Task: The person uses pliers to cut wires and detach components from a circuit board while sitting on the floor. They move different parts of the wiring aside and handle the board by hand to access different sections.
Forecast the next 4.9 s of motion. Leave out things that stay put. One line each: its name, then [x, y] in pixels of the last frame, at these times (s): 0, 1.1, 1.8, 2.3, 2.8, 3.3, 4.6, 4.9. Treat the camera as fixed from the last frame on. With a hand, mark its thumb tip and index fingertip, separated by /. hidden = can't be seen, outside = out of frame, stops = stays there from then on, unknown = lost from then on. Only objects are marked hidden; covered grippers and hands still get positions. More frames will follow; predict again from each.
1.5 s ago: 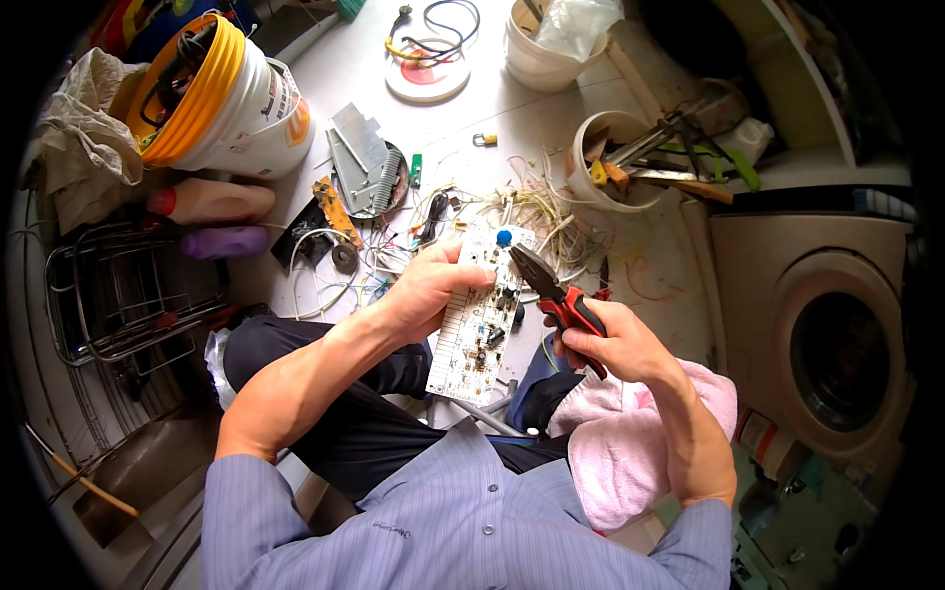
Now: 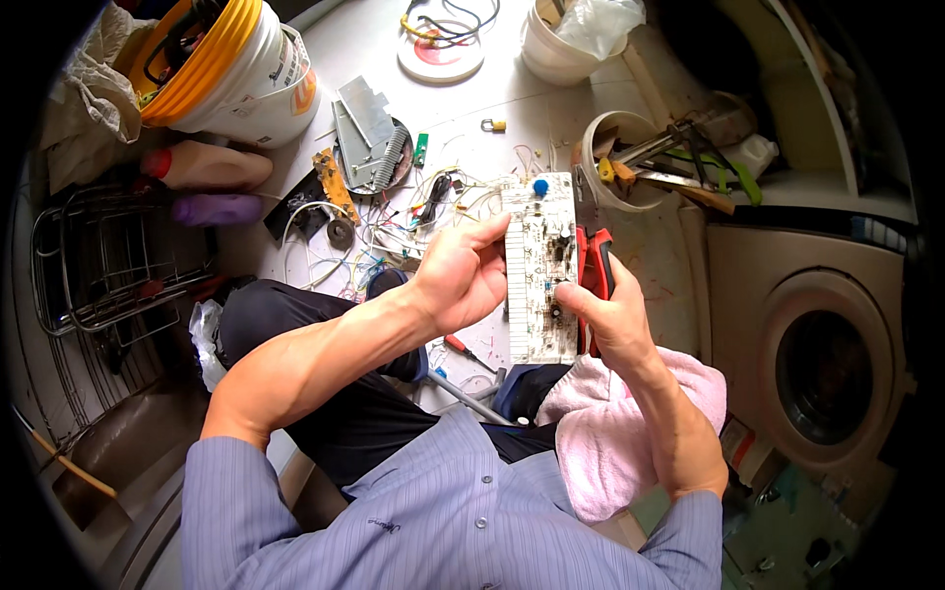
white circuit board: [540, 268] [596, 246] [591, 247] [581, 250] [580, 248] [577, 252] [565, 251] [565, 254]
red and black pliers: [592, 243] [650, 219] [644, 220] [632, 222] [629, 220] [627, 225] [607, 220] [605, 225]
left hand: [501, 208]/[542, 211] [517, 279]/[539, 254] [514, 266]/[543, 255] [507, 257]/[534, 251] [500, 231]/[521, 236] [498, 228]/[524, 242] [293, 196]/[296, 189] [347, 267]/[346, 264]
right hand: [562, 284]/[568, 253] [620, 259]/[616, 231] [617, 258]/[612, 233] [607, 260]/[600, 235] [604, 258]/[597, 235] [599, 261]/[595, 235] [584, 256]/[584, 244] [585, 257]/[584, 244]

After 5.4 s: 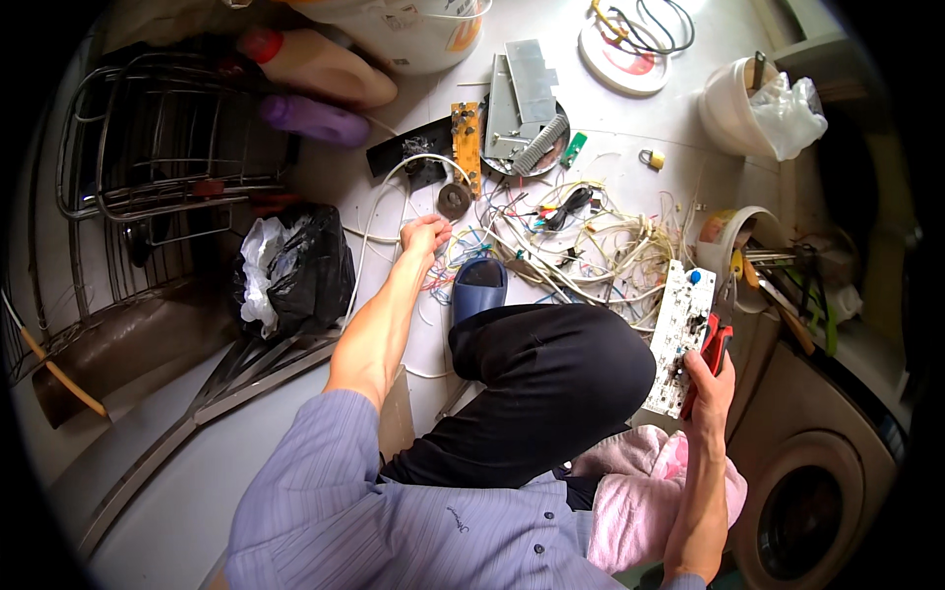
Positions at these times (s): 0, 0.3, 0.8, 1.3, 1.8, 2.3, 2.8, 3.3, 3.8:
white circuit board: [681, 339] [677, 339] [675, 339] [676, 336] [696, 344] [732, 384] [696, 400] [667, 357] [658, 341]
red and black pliers: [718, 332] [714, 331] [711, 330] [717, 331] [744, 342] [778, 381] [760, 380] [730, 383] [702, 395]
left hand: [440, 221]/[438, 216] [442, 215]/[440, 209] [443, 214]/[442, 208] [475, 183]/[475, 176] [580, 169]/[579, 159] [751, 356]/[750, 342] [729, 363]/[735, 362] [699, 344]/[702, 324] [674, 339]/[680, 327]
right hand: [692, 352]/[693, 335] [689, 352]/[690, 335] [686, 349]/[688, 336] [690, 351]/[691, 337] [710, 366]/[713, 350] [737, 416]/[748, 369] [733, 411]/[731, 384] [719, 420]/[710, 389] [700, 437]/[680, 403]

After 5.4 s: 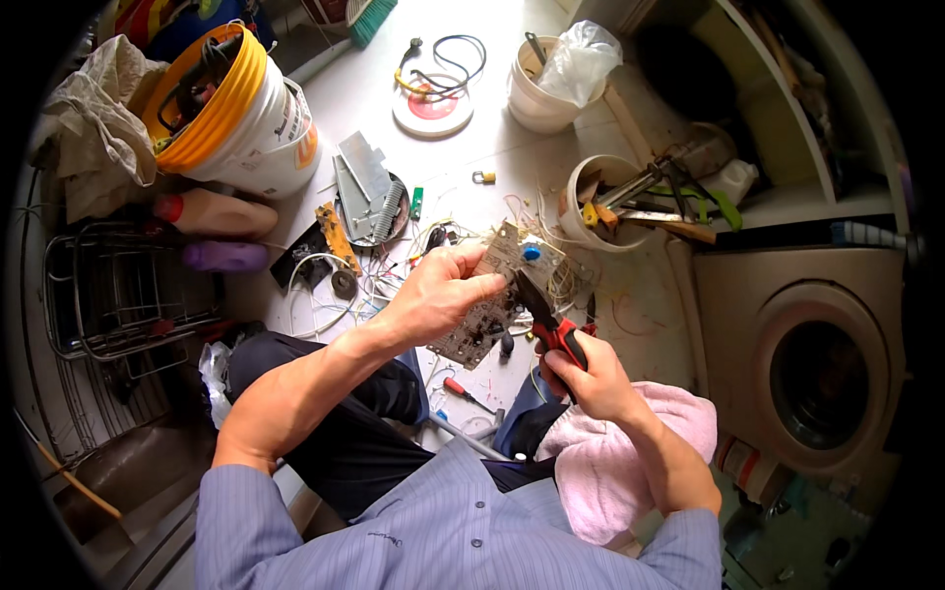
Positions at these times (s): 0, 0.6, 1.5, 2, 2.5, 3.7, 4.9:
white circuit board: [492, 298] [473, 302] [470, 307] [494, 311] [527, 314] [472, 274] [491, 254]
red and black pliers: [549, 326] [544, 328] [547, 314] [574, 290] [429, 285] [545, 275] [548, 302]
left hand: [500, 286]/[508, 281] [482, 282]/[484, 278] [490, 282]/[493, 283] [492, 270]/[507, 268] [538, 283]/[551, 282] [482, 240]/[496, 230] [487, 263]/[500, 248]
right hand: [551, 358]/[541, 355] [552, 360]/[541, 348] [551, 346]/[548, 330] [567, 318]/[564, 325] [441, 283]/[441, 282] [552, 316]/[540, 303] [558, 328]/[551, 332]

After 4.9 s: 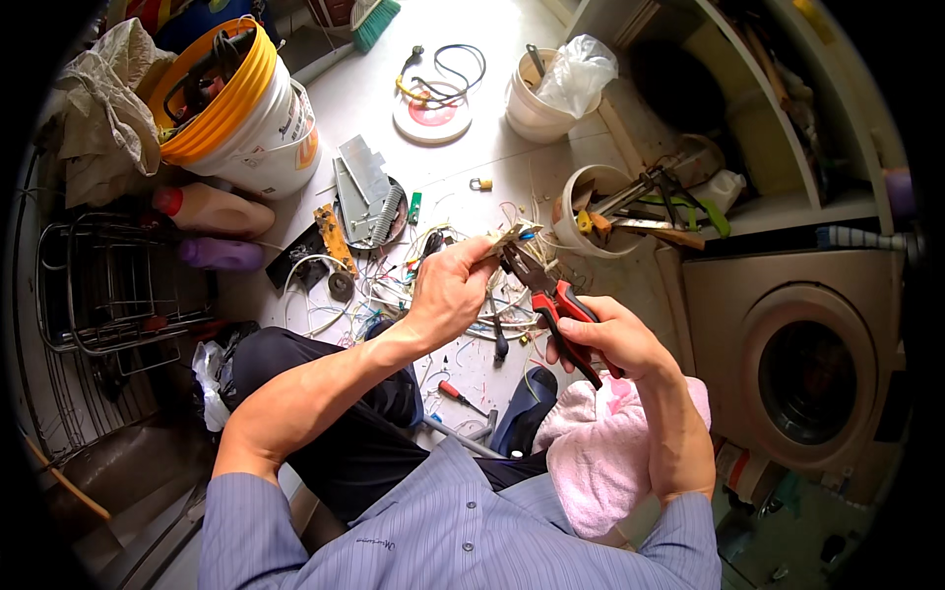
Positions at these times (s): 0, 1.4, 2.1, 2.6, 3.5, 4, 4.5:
white circuit board: [495, 254] [517, 303] [543, 301] [516, 295] [534, 279] [534, 290] [537, 291]
red and black pliers: [551, 299] hidden [420, 242] [512, 229] [617, 278] [590, 298] hidden
left hand: [491, 262]/[504, 248] [528, 267]/[543, 262] [558, 263]/[565, 264] [523, 250]/[543, 241] [551, 256]/[560, 247] [547, 261]/[557, 257] [548, 241]/[565, 250]
right hand: [561, 324]/[553, 329] [492, 300]/[494, 301] [423, 259]/[420, 260] [517, 247]/[505, 244] [613, 312]/[601, 300] [593, 332]/[581, 332] unknown

